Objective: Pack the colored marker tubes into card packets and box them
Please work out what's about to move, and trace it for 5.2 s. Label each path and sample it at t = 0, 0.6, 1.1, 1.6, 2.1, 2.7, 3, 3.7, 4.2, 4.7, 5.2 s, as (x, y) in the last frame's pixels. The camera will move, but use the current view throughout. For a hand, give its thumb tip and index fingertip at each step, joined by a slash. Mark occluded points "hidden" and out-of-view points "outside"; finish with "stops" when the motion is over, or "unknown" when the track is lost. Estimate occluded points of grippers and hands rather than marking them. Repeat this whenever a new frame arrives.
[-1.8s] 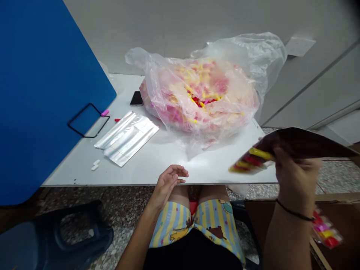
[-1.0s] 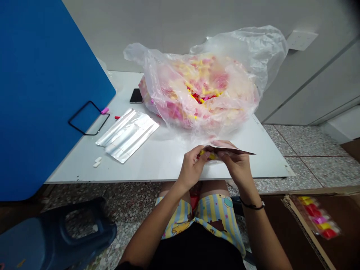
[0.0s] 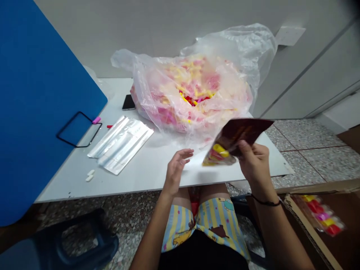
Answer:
clear packet with maroon card and colored marker tubes: (233, 140) (220, 152) (235, 146) (233, 139) (248, 139) (213, 170) (211, 168) (209, 169) (208, 172) (188, 184) (191, 179)
left hand: (186, 157)/(190, 150) (204, 153)/(209, 152) (219, 175)/(204, 150) (211, 185)/(183, 154) (238, 185)/(207, 153) (194, 191)/(194, 164) (194, 190)/(195, 163) (190, 183)/(186, 163) (185, 179)/(188, 160) (174, 163)/(181, 155) (187, 168)/(184, 158)
right hand: (246, 139)/(239, 146) (224, 154)/(220, 163) (249, 150)/(240, 163) (245, 146)/(243, 162) (264, 137)/(264, 161) (223, 169)/(222, 163) (212, 173)/(213, 163) (209, 168)/(212, 157) (196, 166)/(193, 163) (198, 164)/(195, 160) (196, 161)/(195, 160)

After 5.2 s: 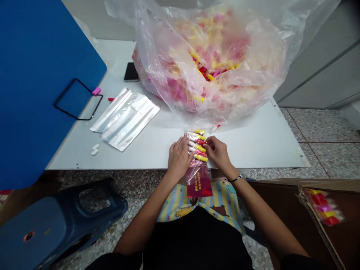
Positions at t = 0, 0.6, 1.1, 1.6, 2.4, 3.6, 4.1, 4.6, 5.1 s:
clear packet with maroon card and colored marker tubes: (198, 163) (198, 161) (199, 158) (198, 158) (198, 157) (205, 147) (205, 148) stops
left hand: (194, 151)/(191, 140) (195, 159)/(189, 149) (195, 161)/(192, 152) (190, 171)/(196, 159) (195, 170)/(199, 163) (193, 169)/(187, 151) (196, 171)/(191, 145) (190, 152)/(189, 150) (190, 151)/(189, 150)
right hand: (205, 145)/(204, 144) (206, 161)/(203, 149) (209, 155)/(206, 154) (210, 158)/(203, 155) (218, 160)/(212, 151) (194, 154)/(197, 142) (199, 161)/(198, 146) (196, 170)/(195, 153) (197, 169)/(194, 155)

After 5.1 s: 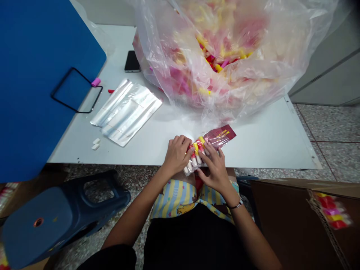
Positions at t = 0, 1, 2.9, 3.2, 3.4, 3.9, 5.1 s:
clear packet with maroon card and colored marker tubes: (208, 148) (204, 148) (206, 149) (206, 149) (208, 144) (204, 153) (205, 158)
left hand: (194, 148)/(192, 147) (217, 192)/(217, 189) unknown
right hand: (200, 168)/(198, 153) (201, 167)/(200, 152) (201, 166)/(203, 151) (212, 158)/(212, 146) (228, 134)/(226, 129) (221, 141)/(217, 147) (219, 160)/(210, 149)

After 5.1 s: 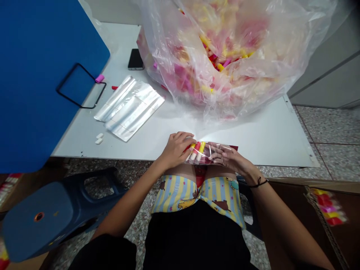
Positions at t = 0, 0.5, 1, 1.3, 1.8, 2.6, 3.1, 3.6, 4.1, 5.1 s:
clear packet with maroon card and colored marker tubes: (206, 153) (206, 153) (205, 151) (205, 151) (204, 152) (202, 150) (199, 149) (200, 149) (215, 155) (230, 152)
left hand: (193, 148)/(197, 144) (200, 152)/(195, 143) (194, 148)/(199, 142) (199, 151)/(201, 144) (196, 143)/(197, 143) (190, 163)/(192, 155) (189, 163)/(193, 161) (194, 165)/(198, 142) (207, 144)/(209, 147) (222, 155)/(224, 156)
right hand: (220, 155)/(211, 144) (220, 147)/(211, 144) (218, 147)/(212, 145) (218, 147)/(212, 144) (219, 146)/(214, 144) (214, 148)/(206, 140) (211, 155)/(201, 140) (207, 153)/(202, 138) (222, 157)/(216, 140) (236, 146)/(223, 142)

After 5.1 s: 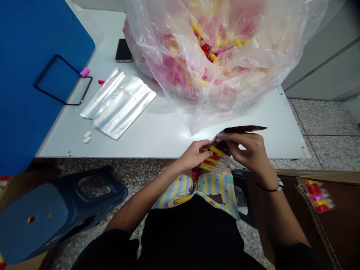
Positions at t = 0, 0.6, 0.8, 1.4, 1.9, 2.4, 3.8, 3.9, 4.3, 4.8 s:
clear packet with maroon card and colored marker tubes: (222, 148) (223, 148) (222, 151) (217, 152) (202, 144) stops
red and white marker tube: hidden hidden hidden hidden (233, 124) (239, 125) (224, 147) (224, 146) (219, 146) (227, 146)
left hand: (215, 151)/(217, 152) (216, 146)/(217, 147) (217, 147)/(218, 144) (210, 144)/(214, 148) (203, 134)/(204, 128) (216, 158)/(219, 131) (217, 155)/(222, 133) stops
right hand: (228, 142)/(214, 138) (222, 137)/(210, 138) (221, 135)/(209, 136) (223, 133)/(215, 128) (232, 124)/(227, 119) (235, 120)/(239, 111) (228, 136)/(225, 139) (227, 136)/(225, 141) (221, 141)/(224, 134) (230, 136)/(231, 136)

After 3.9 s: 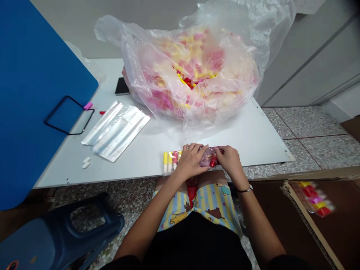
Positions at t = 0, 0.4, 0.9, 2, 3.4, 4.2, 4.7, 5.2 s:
red and white marker tube: (214, 158) (209, 158) (216, 157) (216, 154) (209, 157) (201, 158) stops
left hand: (209, 167)/(209, 146) (210, 167)/(210, 146) (210, 168)/(210, 147) (216, 156)/(218, 144) (215, 143)/(216, 146) (209, 138)/(213, 138) (209, 134)/(211, 133) (209, 132)/(211, 133)
right hand: (215, 148)/(214, 153) (210, 154)/(213, 147) (217, 148)/(219, 148) (216, 153)/(222, 145) (212, 148)/(215, 142) (206, 153)/(212, 137) (203, 150)/(211, 132) (208, 150)/(211, 136)

